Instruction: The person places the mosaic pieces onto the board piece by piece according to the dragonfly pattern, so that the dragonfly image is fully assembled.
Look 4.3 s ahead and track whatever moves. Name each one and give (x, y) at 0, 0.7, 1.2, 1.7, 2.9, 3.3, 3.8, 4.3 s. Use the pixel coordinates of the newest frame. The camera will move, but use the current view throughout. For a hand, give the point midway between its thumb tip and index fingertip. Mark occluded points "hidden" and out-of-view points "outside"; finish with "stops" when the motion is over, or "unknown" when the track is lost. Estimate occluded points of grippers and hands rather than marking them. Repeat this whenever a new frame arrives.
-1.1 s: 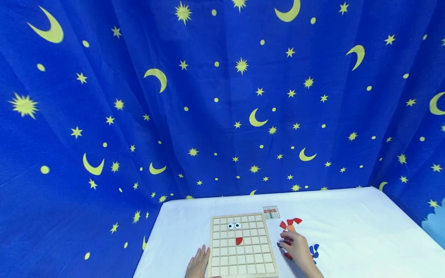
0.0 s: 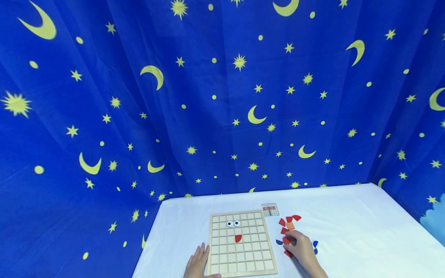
red quarter-circle mosaic piece: (286, 241) (287, 242) (277, 233) (257, 229) (236, 233) (233, 235) stops
right hand: (283, 241) (285, 242) (274, 232) (255, 227) (234, 235) (230, 236) (228, 238) (227, 239)

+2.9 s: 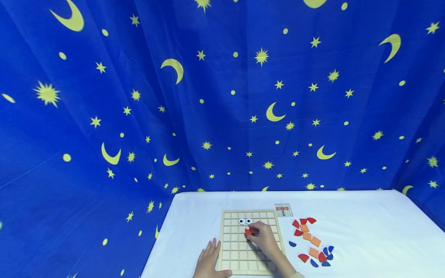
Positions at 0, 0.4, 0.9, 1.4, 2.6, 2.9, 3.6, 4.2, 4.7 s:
right hand: (246, 233) (242, 234) (240, 236) (239, 236) (243, 234) (249, 231) (275, 230) (293, 241) (299, 251)

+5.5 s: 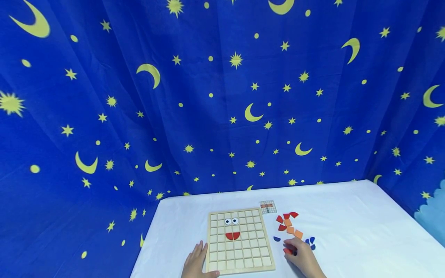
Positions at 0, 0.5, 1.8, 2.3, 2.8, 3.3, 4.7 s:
red quarter-circle mosaic piece: (288, 251) (289, 251) (282, 242) (271, 231) (257, 223) (245, 221) (236, 226)
right hand: (282, 250) (281, 251) (276, 242) (266, 229) (251, 222) (240, 221) (231, 231)

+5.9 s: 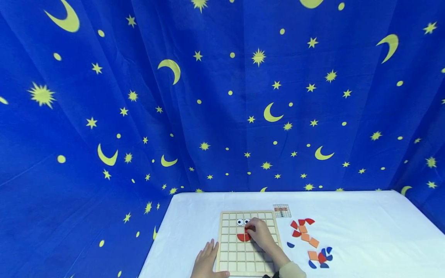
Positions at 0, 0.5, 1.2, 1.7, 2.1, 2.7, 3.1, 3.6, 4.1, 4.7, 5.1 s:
right hand: (244, 230) (256, 224) (276, 228) (292, 236) (304, 241) (320, 254) (318, 256) stops

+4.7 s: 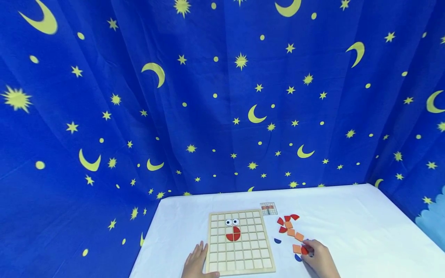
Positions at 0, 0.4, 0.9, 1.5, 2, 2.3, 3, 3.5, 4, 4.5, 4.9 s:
red quarter-circle mosaic piece: (305, 250) (305, 250) (288, 242) (249, 232) (241, 229) (236, 228) (231, 229) stops
right hand: (301, 251) (302, 250) (284, 241) (244, 233) (237, 230) (232, 229) (225, 232) (227, 232) (225, 231) (229, 230) (237, 229)

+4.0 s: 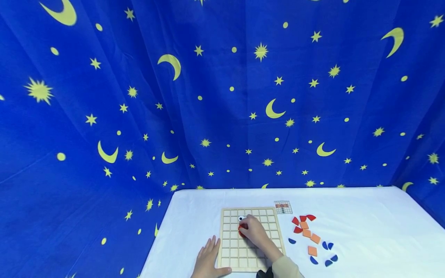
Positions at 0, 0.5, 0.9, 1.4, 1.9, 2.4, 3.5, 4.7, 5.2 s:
orange square mosaic piece: (307, 233) (307, 233) (307, 233) (307, 233) (307, 233) (307, 232) (298, 228) (242, 222) (235, 225)
right hand: (237, 228) (242, 227) (250, 227) (278, 229) (298, 231) (306, 234) (296, 229) (240, 224) (233, 226)

